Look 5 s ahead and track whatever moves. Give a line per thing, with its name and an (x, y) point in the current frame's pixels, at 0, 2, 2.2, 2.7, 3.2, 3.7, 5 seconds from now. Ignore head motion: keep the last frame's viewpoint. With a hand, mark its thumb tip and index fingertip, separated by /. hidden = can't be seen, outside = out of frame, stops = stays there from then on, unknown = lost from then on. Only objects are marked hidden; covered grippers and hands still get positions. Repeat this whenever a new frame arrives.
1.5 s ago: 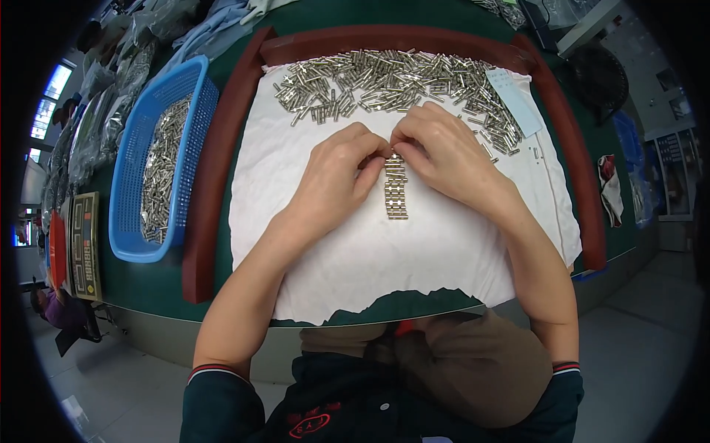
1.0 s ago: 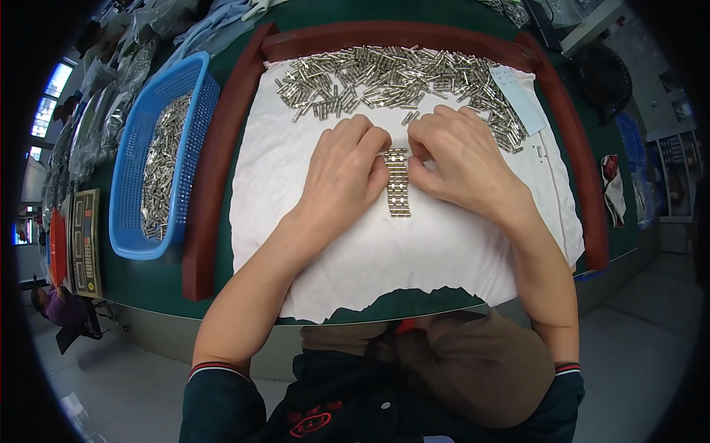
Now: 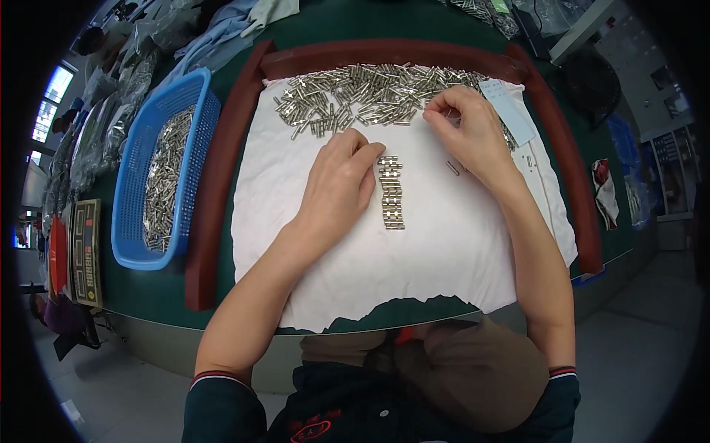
left hand: (361, 167)/(376, 150) (363, 151)/(380, 138) (358, 144)/(362, 139) (367, 141)/(380, 129) (357, 147)/(376, 133) (361, 146)/(373, 135) (368, 141)/(370, 136)
right hand: (421, 120)/(425, 121) (396, 137)/(402, 126) (389, 145)/(399, 135) (405, 141)/(408, 143) (403, 126)/(405, 126) (400, 140)/(400, 133) (400, 139)/(400, 134)

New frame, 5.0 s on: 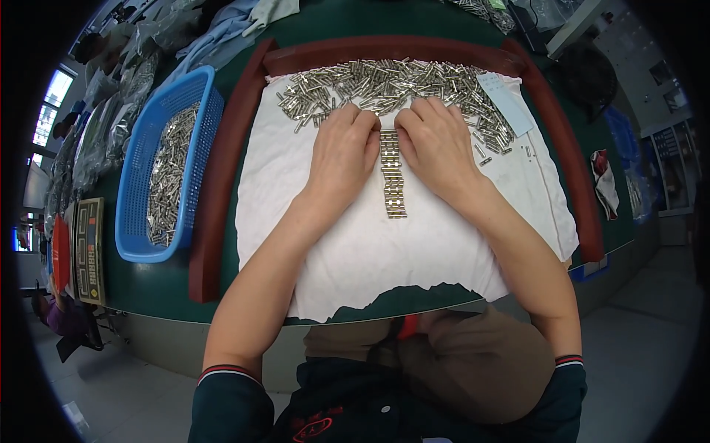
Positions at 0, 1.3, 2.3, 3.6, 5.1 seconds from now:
left hand: (369, 134)/(370, 129) (344, 238)/(387, 212) (348, 238)/(387, 219) (344, 225)/(382, 202) (341, 221)/(382, 193)
right hand: (400, 131)/(400, 127) (428, 233)/(411, 213) (429, 238)/(406, 217) (426, 228)/(405, 200) (422, 220)/(406, 192)

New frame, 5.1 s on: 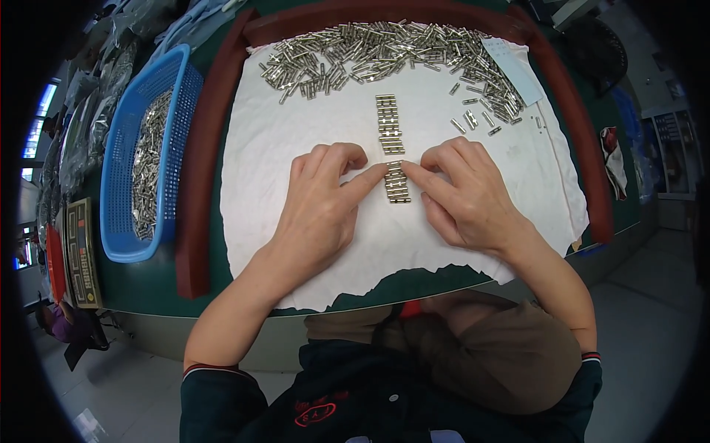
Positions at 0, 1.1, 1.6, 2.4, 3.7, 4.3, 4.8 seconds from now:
left hand: (336, 199)/(381, 165) (341, 173)/(371, 140) (336, 179)/(374, 137) (335, 178)/(376, 129) (373, 167)/(372, 119) (390, 174)/(370, 112) (392, 175)/(377, 118)
right hand: (426, 195)/(408, 164) (435, 150)/(415, 130) (424, 163)/(404, 137) (425, 160)/(403, 132) (425, 154)/(401, 116) (420, 152)/(400, 105) (415, 151)/(394, 98)

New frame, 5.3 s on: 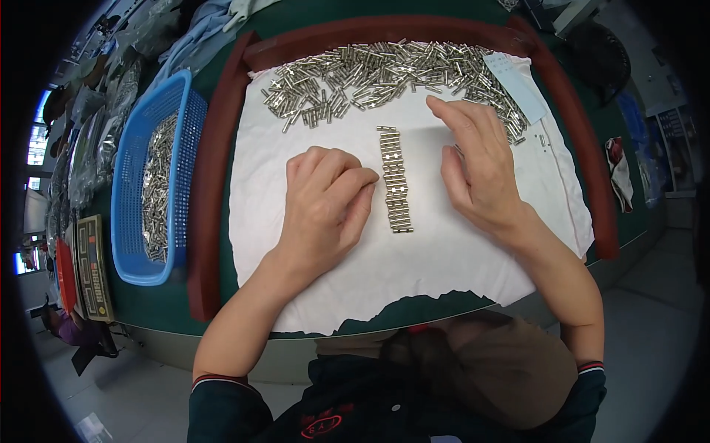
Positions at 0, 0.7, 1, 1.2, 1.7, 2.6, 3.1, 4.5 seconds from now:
row of silver metal pins: (395, 179) (394, 180) (393, 180) (393, 181) (394, 182) (387, 160) stops
left hand: (361, 192)/(369, 178) (387, 238)/(386, 201) (387, 238)/(387, 199) (386, 242)/(390, 201) (388, 240)/(392, 206) (359, 216)/(368, 209) (358, 205)/(365, 205) (225, 169)/(224, 159)
right hand: (449, 153)/(425, 105) (449, 149)/(436, 108) (447, 151)/(434, 109) (447, 151)/(433, 109) (445, 147)/(433, 108) (434, 143)/(427, 105) (434, 142)/(426, 103) (446, 147)/(434, 110)

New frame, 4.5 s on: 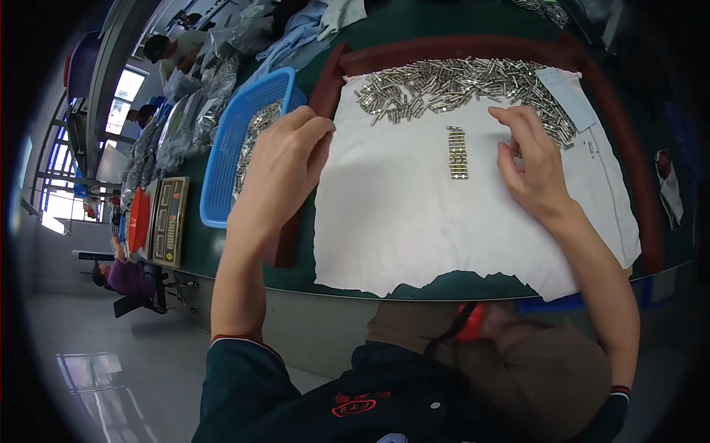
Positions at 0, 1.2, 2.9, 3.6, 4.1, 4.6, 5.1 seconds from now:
single silver metal pin: hidden hidden (467, 192) (400, 197) hidden hidden hidden
left hand: (324, 143)/(323, 135) (440, 177)/(442, 153) (245, 149)/(241, 135) (382, 200)/(383, 201) (330, 152)/(333, 138) (442, 148)/(433, 133) (438, 139)/(439, 133)
right hand: (505, 148)/(492, 115) (499, 147)/(488, 113) (475, 189)/(480, 191) (471, 211)/(465, 203) (515, 143)/(508, 134) (520, 129)/(516, 124) (524, 125)/(518, 120)

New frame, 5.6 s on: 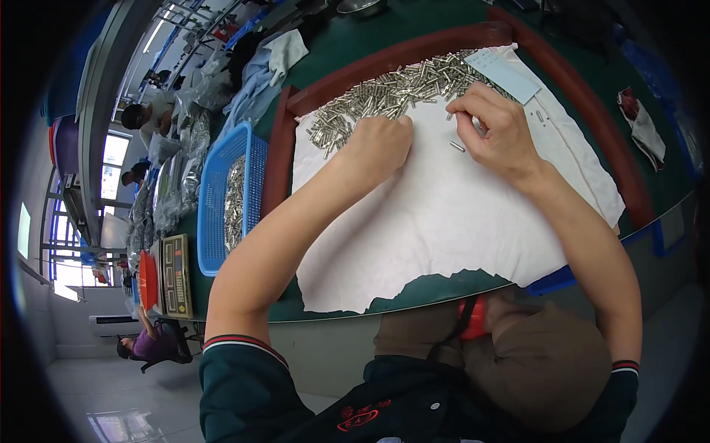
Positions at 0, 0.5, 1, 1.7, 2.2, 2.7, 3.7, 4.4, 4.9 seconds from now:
small bunch of silver metal pins: hidden hidden hidden (393, 115) (399, 153) (398, 155) (401, 178) stops
left hand: (395, 142)/(388, 137) (370, 149)/(363, 144) (213, 209)/(204, 192) (384, 128)/(379, 119) (390, 161)/(389, 154) (383, 161)/(380, 155) (388, 171)/(390, 165) (385, 175)/(395, 163) (379, 171)/(390, 156)
right hand: (460, 115)/(453, 111) (469, 106)/(462, 102) (466, 116)/(455, 114) (401, 115)/(393, 105) (406, 153)/(400, 147) (415, 181)/(411, 179) (407, 187)/(404, 180) (420, 177)/(418, 170) (423, 170)/(423, 168)

